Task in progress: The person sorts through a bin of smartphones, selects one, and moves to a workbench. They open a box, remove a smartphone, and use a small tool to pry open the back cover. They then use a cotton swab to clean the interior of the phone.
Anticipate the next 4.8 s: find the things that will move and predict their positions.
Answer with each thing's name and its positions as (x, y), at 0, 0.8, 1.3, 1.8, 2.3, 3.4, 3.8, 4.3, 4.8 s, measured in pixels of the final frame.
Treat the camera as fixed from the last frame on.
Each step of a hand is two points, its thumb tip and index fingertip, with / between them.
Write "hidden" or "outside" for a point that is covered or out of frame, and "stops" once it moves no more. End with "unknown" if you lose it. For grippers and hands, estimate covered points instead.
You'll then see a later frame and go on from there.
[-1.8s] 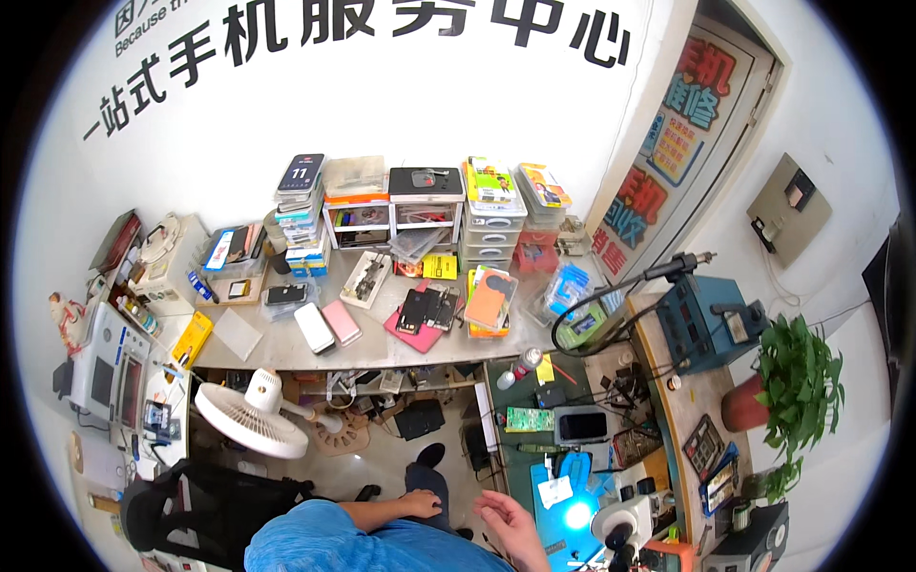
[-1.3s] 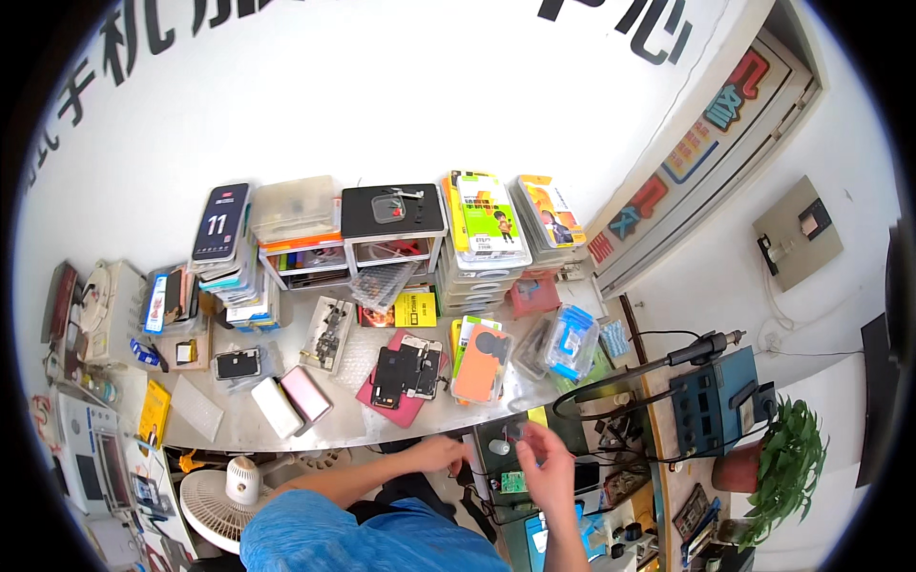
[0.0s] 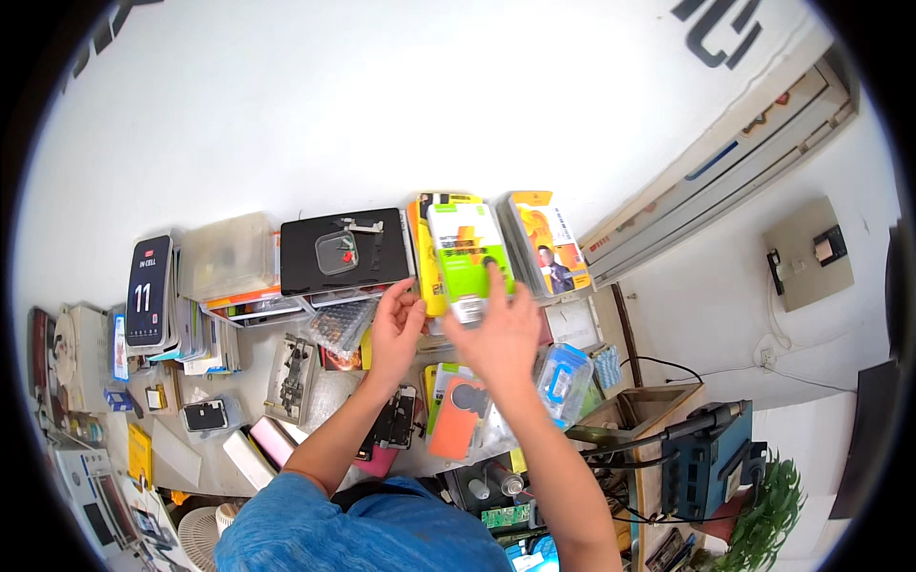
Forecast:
green and white battery box: (469, 257) (541, 246) (501, 249) (514, 359) (544, 385) (513, 270) (469, 285) (470, 335) (470, 335)
yellow flat box: (429, 255) (453, 256) (445, 265) (476, 351) (512, 380) (479, 276) (503, 256) hidden hidden
orange hinged tin box: hidden hidden hidden (452, 264) (452, 264) (430, 290) (398, 269) (480, 290) (485, 284)
left hand: (419, 305)/(416, 282) (425, 302)/(413, 275) (435, 310)/(419, 280) (473, 417)/(474, 374) (497, 435)/(509, 404) (393, 318)/(393, 302) (336, 283)/(349, 271) (448, 289)/(451, 255) (454, 313)/(472, 265)
right hand: (450, 316)/(500, 268) (532, 300)/(573, 258) (486, 310)/(534, 262) (527, 390)/(547, 364) (562, 409)/(571, 388) (534, 280)/(533, 271) (494, 303)/(524, 289) (502, 323)/(496, 328) (494, 322)/(487, 318)

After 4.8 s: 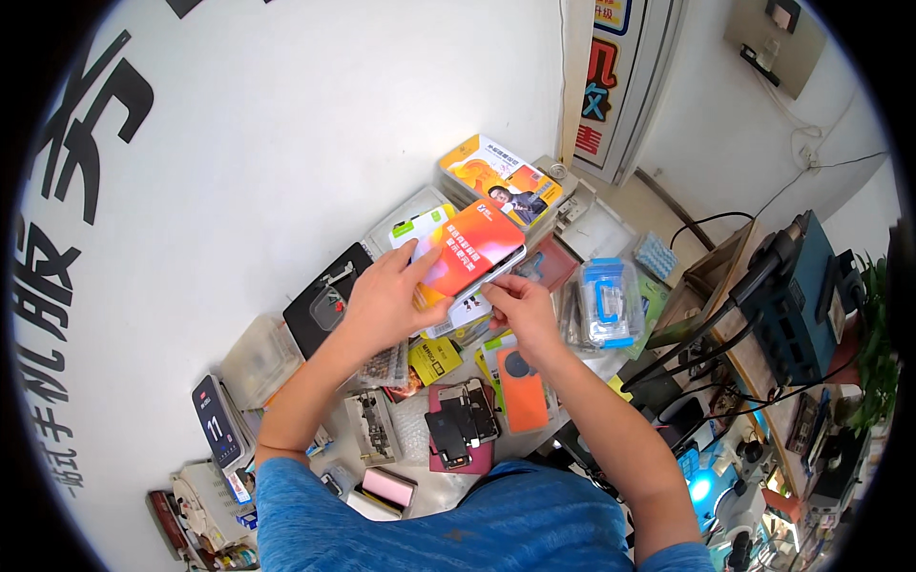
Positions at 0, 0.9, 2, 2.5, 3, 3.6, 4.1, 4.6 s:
orange hinged tin box: (461, 257) (411, 256) (390, 253) stops
bunch of phone circuit boards: hidden (415, 249) (441, 237) (418, 224) (411, 227) (399, 220) (392, 217) (406, 223)
left hand: (440, 301)/(432, 250) (429, 293)/(419, 249) (452, 274)/(448, 245) (425, 244)/(421, 235) (414, 239)/(413, 228) (411, 237)/(410, 227) (406, 233)/(404, 224) (412, 233)/(412, 224)
right hand: (484, 287)/(480, 286) (496, 254)/(486, 223) (512, 233)/(511, 225) (504, 237)/(511, 234) (506, 234)/(517, 235) (509, 230)/(513, 227) (482, 222)/(479, 219) (467, 205)/(484, 211)

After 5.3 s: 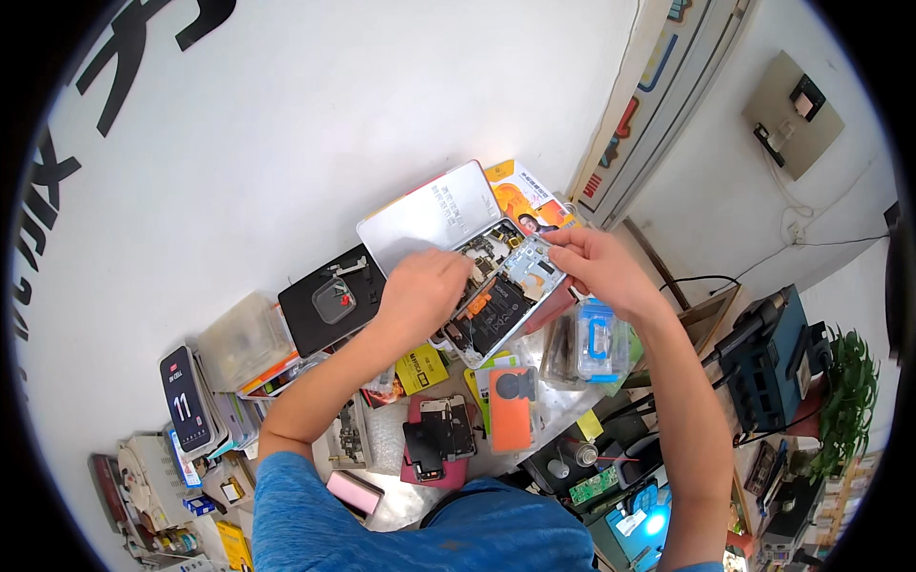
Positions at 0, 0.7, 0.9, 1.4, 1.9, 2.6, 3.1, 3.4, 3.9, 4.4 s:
opened smartphone with exposed battery: (507, 297) (466, 272) (454, 264) (469, 267) (556, 360) outside outside outside outside outside
bunch of phone circuit boards: (482, 256) (513, 255) (523, 255) (523, 255) (523, 255) (523, 255) hidden hidden hidden hidden
left hand: (464, 279)/(465, 266) (459, 274)/(468, 266) (447, 275)/(454, 259) (415, 250)/(475, 253) (487, 311)/(576, 311) outside/(674, 536) outside outside outside outside
right hand: (550, 252)/(541, 240) (499, 264)/(505, 254) (511, 247)/(512, 239) (496, 302)/(502, 268) (581, 390)/(590, 376) outside outside outside outside outside

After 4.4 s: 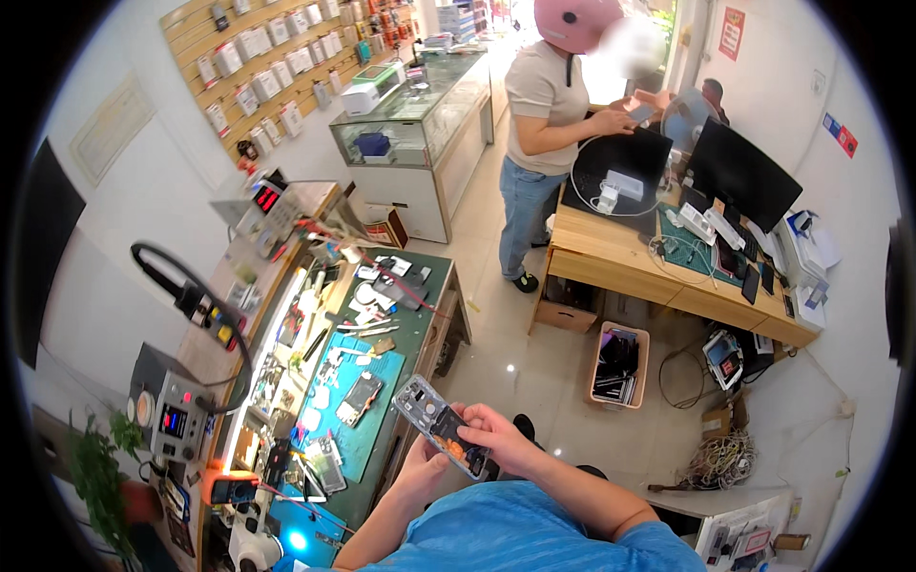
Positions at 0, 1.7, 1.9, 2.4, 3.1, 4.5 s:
opened smartphone with exposed battery: (442, 426) (479, 255) (480, 256) (481, 259) (427, 427) (374, 442)
left hand: (446, 456)/(452, 410) (467, 289)/(506, 234) (469, 293)/(513, 234) (474, 292)/(509, 238) (415, 444)/(438, 415) (366, 465)/(377, 431)
right hand: (463, 429)/(460, 421) (528, 290)/(527, 275) (529, 291)/(527, 277) (528, 288)/(524, 279) (442, 396)/(442, 398) (388, 424)/(385, 424)

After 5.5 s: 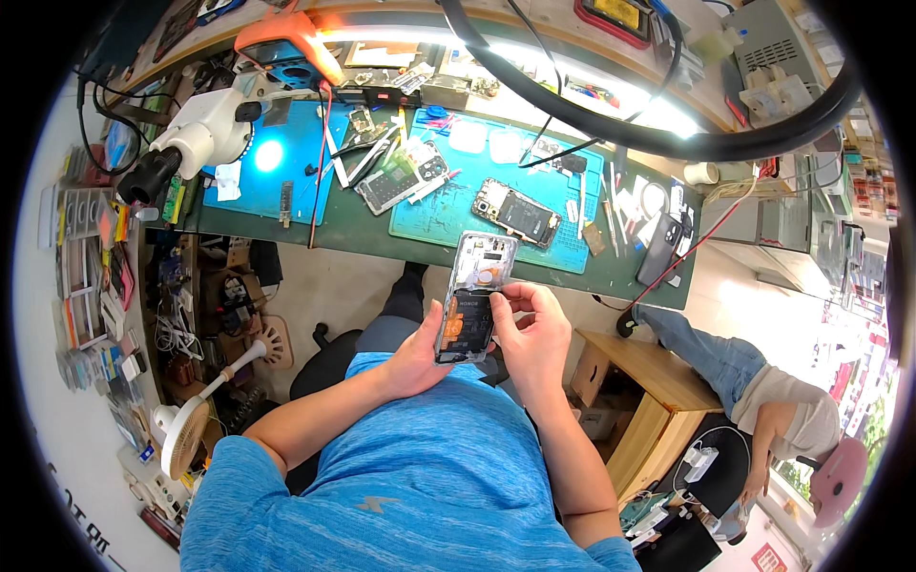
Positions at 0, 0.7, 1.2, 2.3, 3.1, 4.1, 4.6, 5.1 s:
opened smartphone with exposed battery: (475, 297) (475, 291) (478, 297) (476, 259) (487, 260) (514, 255) (524, 263) (532, 257)
left hand: (432, 297)/(487, 303) (428, 289)/(492, 290) (415, 296)/(496, 293) (428, 297)/(491, 269) (437, 287)/(499, 267) (475, 289)/(508, 267) (483, 285)/(516, 278) (491, 286)/(517, 272)
right hand: (496, 300)/(507, 296) (506, 291)/(506, 286) (512, 299)/(519, 293) (463, 327)/(470, 325) (481, 309)/(489, 298) (502, 307)/(513, 290) (507, 304)/(521, 290) (512, 306)/(521, 289)

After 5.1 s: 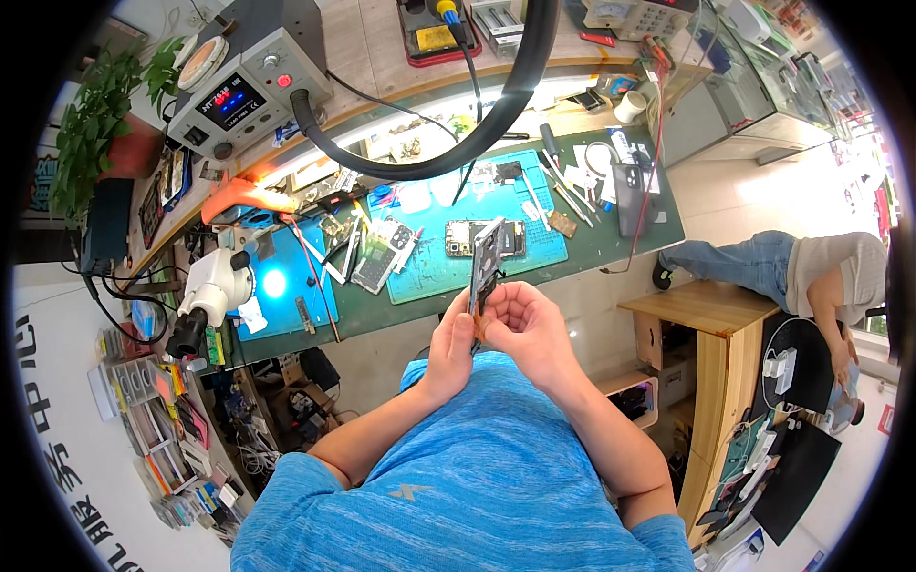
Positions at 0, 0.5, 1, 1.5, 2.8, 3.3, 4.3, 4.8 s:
opened smartphone with exposed battery: (484, 275) (477, 268) (476, 267) (473, 263) (446, 257) (462, 264) (467, 259) (478, 258)
left hand: (457, 313)/(486, 291) (455, 310)/(478, 279) (459, 306)/(474, 276) (453, 300)/(485, 284) (421, 295)/(467, 257) (431, 292)/(482, 264) (448, 285)/(485, 266) (444, 281)/(486, 261)
right hand: (484, 320)/(486, 303) (479, 314)/(490, 286) (478, 309)/(487, 283) (476, 316)/(482, 285) (466, 322)/(469, 312) (472, 318)/(474, 319) (484, 319)/(492, 292) (478, 312)/(488, 286)

